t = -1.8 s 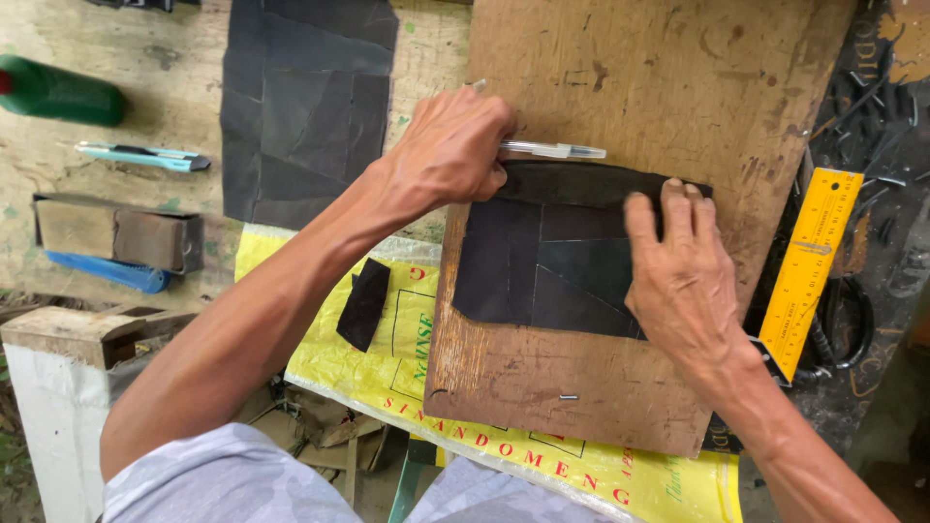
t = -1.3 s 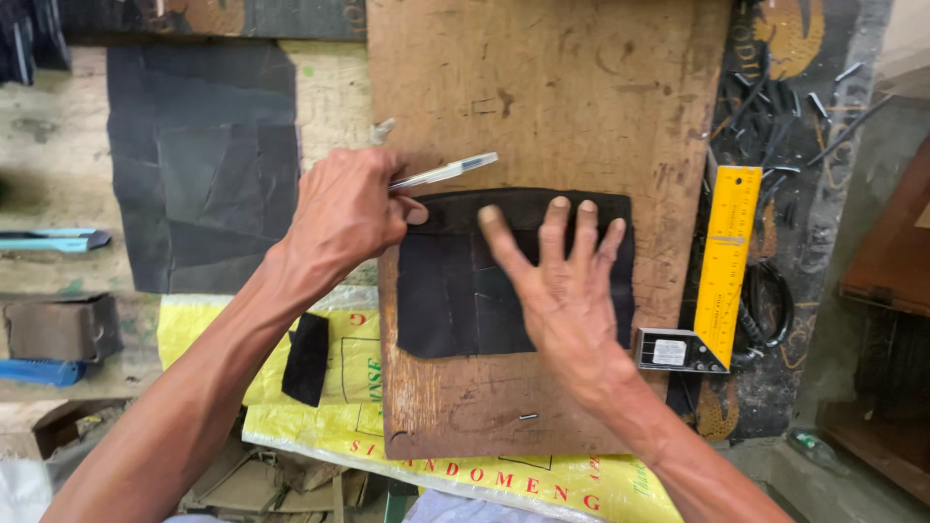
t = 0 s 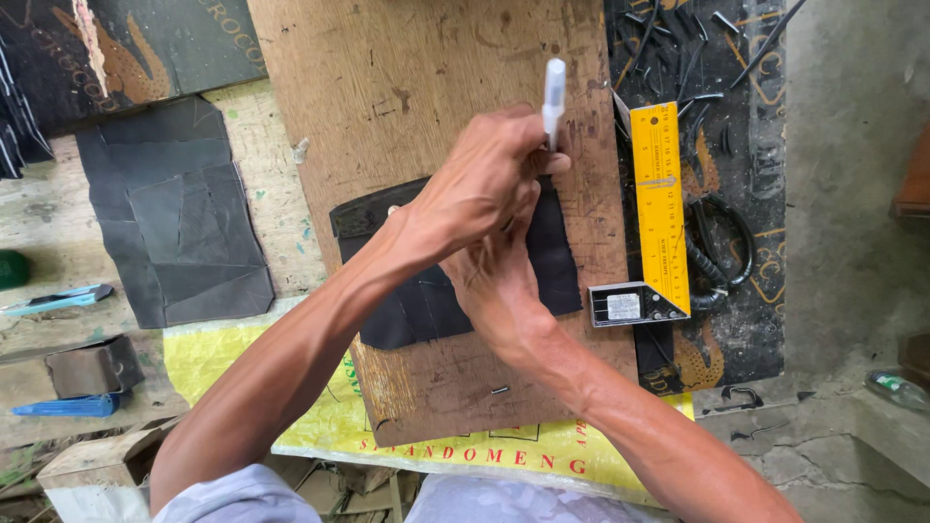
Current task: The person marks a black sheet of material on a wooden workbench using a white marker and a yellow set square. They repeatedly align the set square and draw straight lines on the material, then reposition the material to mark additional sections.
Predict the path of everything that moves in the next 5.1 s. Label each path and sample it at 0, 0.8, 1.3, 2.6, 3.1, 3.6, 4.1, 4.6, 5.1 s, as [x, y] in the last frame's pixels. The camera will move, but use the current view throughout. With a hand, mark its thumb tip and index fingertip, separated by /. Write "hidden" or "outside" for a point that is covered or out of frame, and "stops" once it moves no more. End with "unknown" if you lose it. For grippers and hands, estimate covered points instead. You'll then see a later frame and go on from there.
white marker pen: [552, 109] [576, 127] [562, 107] [517, 113] [446, 129] [440, 140] [415, 136] [366, 166] [365, 171]
left hand: [559, 163]/[552, 154] [555, 161]/[548, 171] [541, 159]/[544, 139] [529, 156]/[533, 150] [467, 175]/[463, 167] [447, 171]/[458, 169] [427, 177]/[423, 176] [389, 195]/[392, 190] [389, 195]/[386, 193]
right hand: [457, 270]/[429, 216] [456, 269]/[430, 217] [459, 271]/[433, 221] [468, 273]/[414, 228] [475, 265]/[412, 230] [480, 267]/[415, 231] [478, 262]/[410, 228] [475, 258]/[400, 223] [458, 268]/[397, 236]

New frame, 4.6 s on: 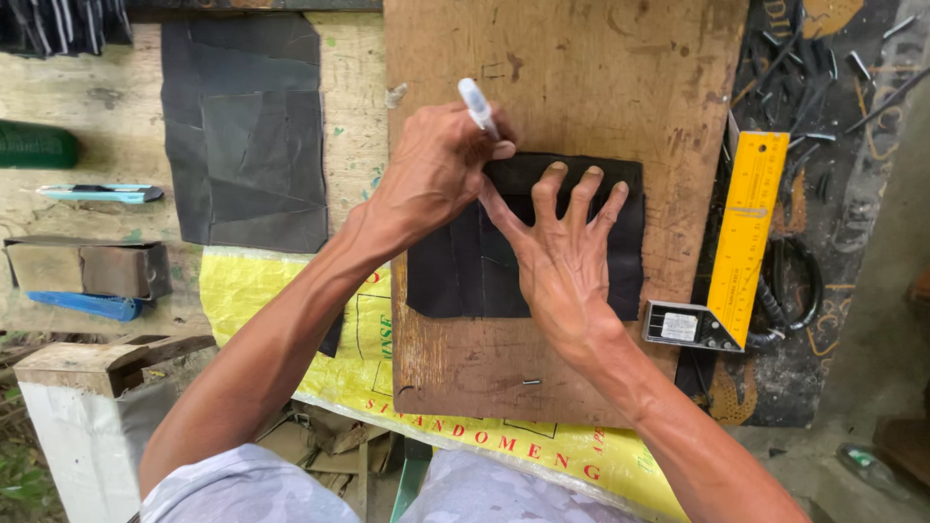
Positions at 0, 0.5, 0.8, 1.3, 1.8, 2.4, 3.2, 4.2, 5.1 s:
white marker pen: [481, 112] [480, 117] [389, 140] [469, 143] [528, 110] [387, 175] [384, 173] [343, 240] [377, 290]
yellow set square: [744, 235] [744, 235] [744, 235] [744, 235] [744, 235] [744, 235] [744, 235] [744, 235] [821, 218]
curved black template strip: [527, 173] [527, 173] [527, 173] [527, 173] [527, 173] [527, 173] [527, 173] [565, 82] [560, 94]
left hand: [493, 148]/[500, 144] [496, 148]/[493, 145] [414, 163]/[415, 155] [454, 162]/[452, 142] [525, 161]/[532, 132] [417, 175]/[414, 163] [410, 179]/[406, 170] [366, 268]/[372, 259] [394, 315]/[395, 292]
right hand: [547, 236]/[486, 182] [526, 241]/[476, 194] [521, 239]/[454, 186] [524, 241]/[455, 186] [513, 247]/[477, 207] [524, 236]/[456, 180] [528, 235]/[452, 180] [606, 117]/[597, 76] [777, 250]/[850, 223]

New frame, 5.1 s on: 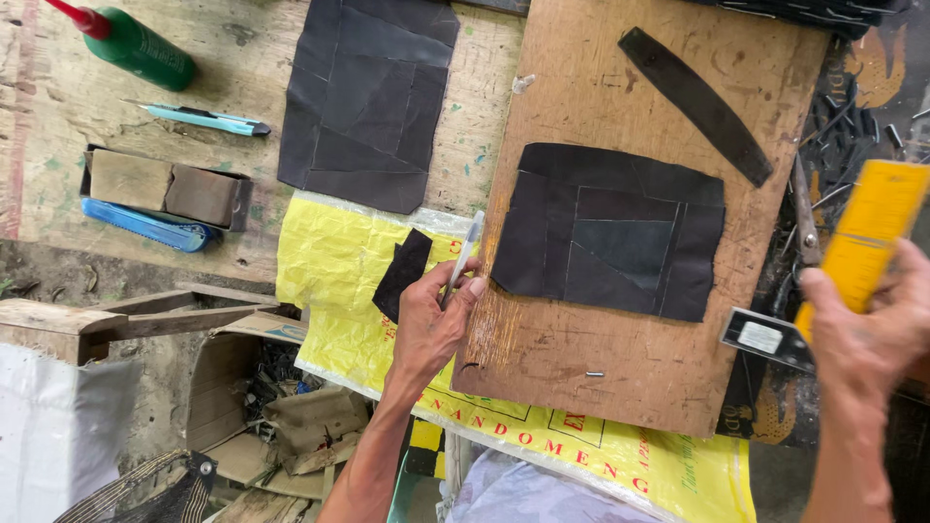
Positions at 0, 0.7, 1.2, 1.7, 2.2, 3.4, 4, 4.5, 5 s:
white marker pen: [464, 257] [604, 417] [512, 311] [491, 317] [488, 316] [479, 323] [463, 184] [485, 187] [489, 183]
yellow set square: [857, 250] [592, 261] [544, 241] [539, 241] [537, 240] [530, 236] stops
left hand: [479, 281]/[476, 264] [566, 394]/[567, 352] [527, 326]/[524, 331] [514, 317]/[521, 327] [513, 319]/[522, 335] [488, 329]/[488, 343] [513, 173]/[516, 168] [524, 175]/[523, 172] [519, 176]/[524, 170]
right hand: [817, 276]/[879, 258] [592, 297]/[617, 228] [552, 210]/[555, 175] [547, 225]/[549, 187] [550, 220]/[548, 183] [533, 262]/[544, 188] stops

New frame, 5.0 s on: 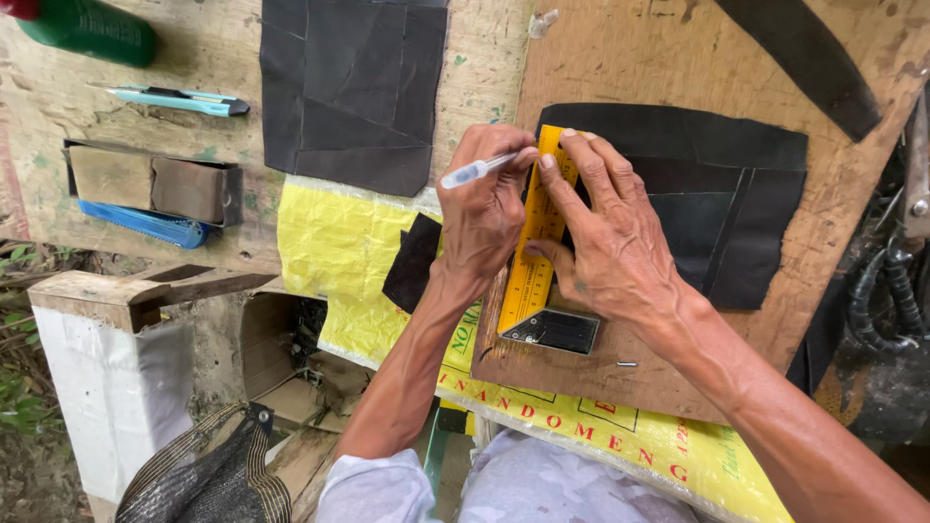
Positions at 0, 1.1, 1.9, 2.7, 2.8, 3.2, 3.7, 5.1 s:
white marker pen: [484, 167] [454, 290] [464, 270] [469, 157] [468, 164] [470, 168] [570, 293] [758, 261]
yellow set square: [536, 230] [536, 232] [539, 232] [540, 229] [538, 228] [533, 226] [542, 234] [471, 235]
left hand: [521, 155]/[525, 150] [501, 269]/[499, 259] [504, 263]/[506, 257] [523, 146]/[523, 138] [518, 148]/[524, 138] [487, 201]/[479, 202] [553, 334]/[565, 321] [474, 275]/[434, 233]
right hand: [540, 254]/[547, 166] [535, 253]/[548, 169] [538, 254]/[551, 168] [540, 253]/[550, 163] [538, 251]/[549, 161] [530, 249]/[550, 155] [582, 343]/[569, 303] [732, 282]/[724, 246]

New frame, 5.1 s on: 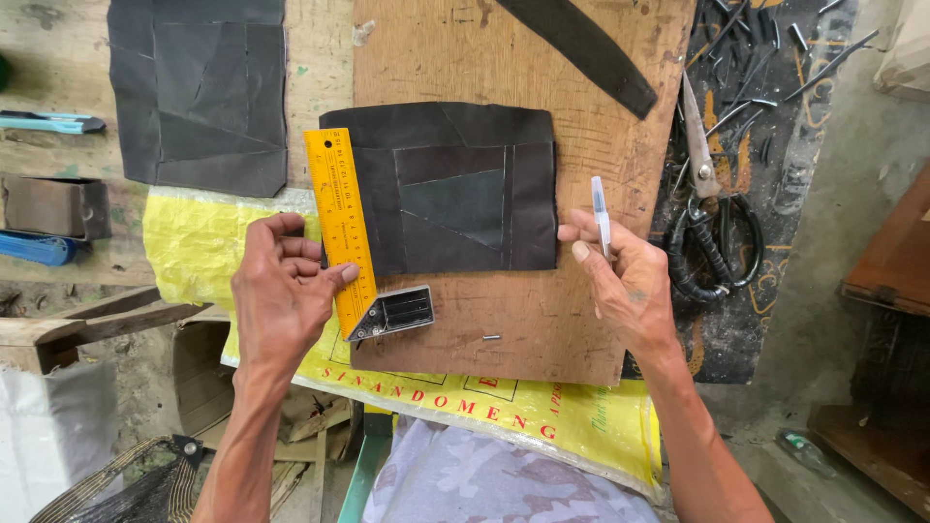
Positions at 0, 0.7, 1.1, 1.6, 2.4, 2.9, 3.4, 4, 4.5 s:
white marker pen: [602, 225] [593, 235] [597, 235] [615, 227] [664, 220] [619, 208] [607, 214] [604, 221] [609, 289]
yellow set square: [341, 230] [354, 239] [502, 211] [528, 208] [530, 207] [526, 204] [522, 204] stops
left hand: [348, 266]/[305, 230] [404, 281]/[394, 283] [491, 244]/[492, 196] [514, 246]/[515, 193] [516, 247]/[520, 199] stops
right hand: [581, 247]/[574, 216] [571, 259]/[560, 229] [573, 256]/[567, 228] [581, 245]/[576, 223] [643, 196]/[614, 193] [603, 191]/[594, 176] [592, 195]/[582, 181] [589, 202]/[580, 188] [593, 262]/[580, 252]

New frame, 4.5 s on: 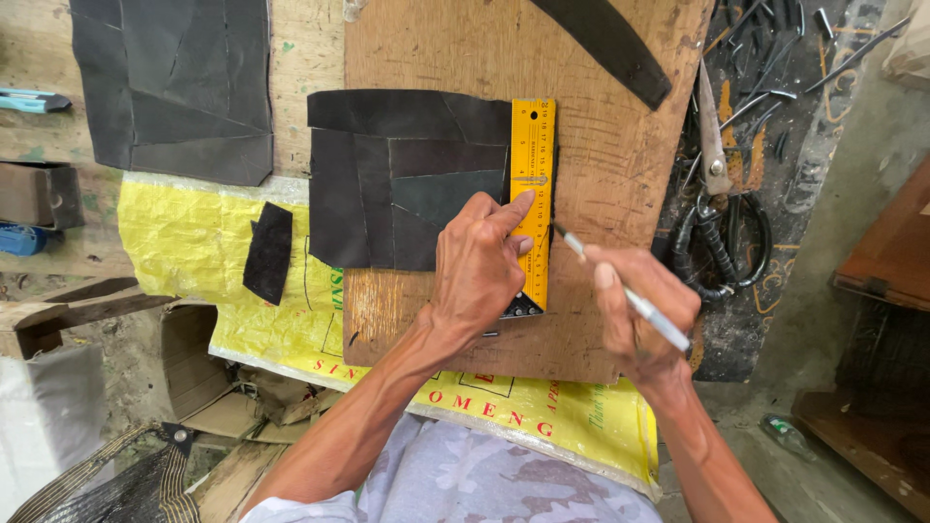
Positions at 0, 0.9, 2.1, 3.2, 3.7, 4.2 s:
white marker pen: [625, 289] [621, 218] [757, 280] [630, 222] [600, 202] hidden
yellow set square: [532, 203] [531, 206] [640, 231] stops
black patchwork sheet: [429, 180] [429, 180] [429, 180] [452, 193] [450, 187] hidden
left hand: [521, 239]/[531, 190] [519, 244]/[531, 194] [545, 310]/[577, 273] [299, 264]/[296, 231] [333, 254]/[334, 235] unknown
right hand: [609, 261]/[595, 249] [609, 202]/[599, 185] [748, 256]/[710, 289] [606, 244]/[595, 212] [567, 238]/[576, 215] outside

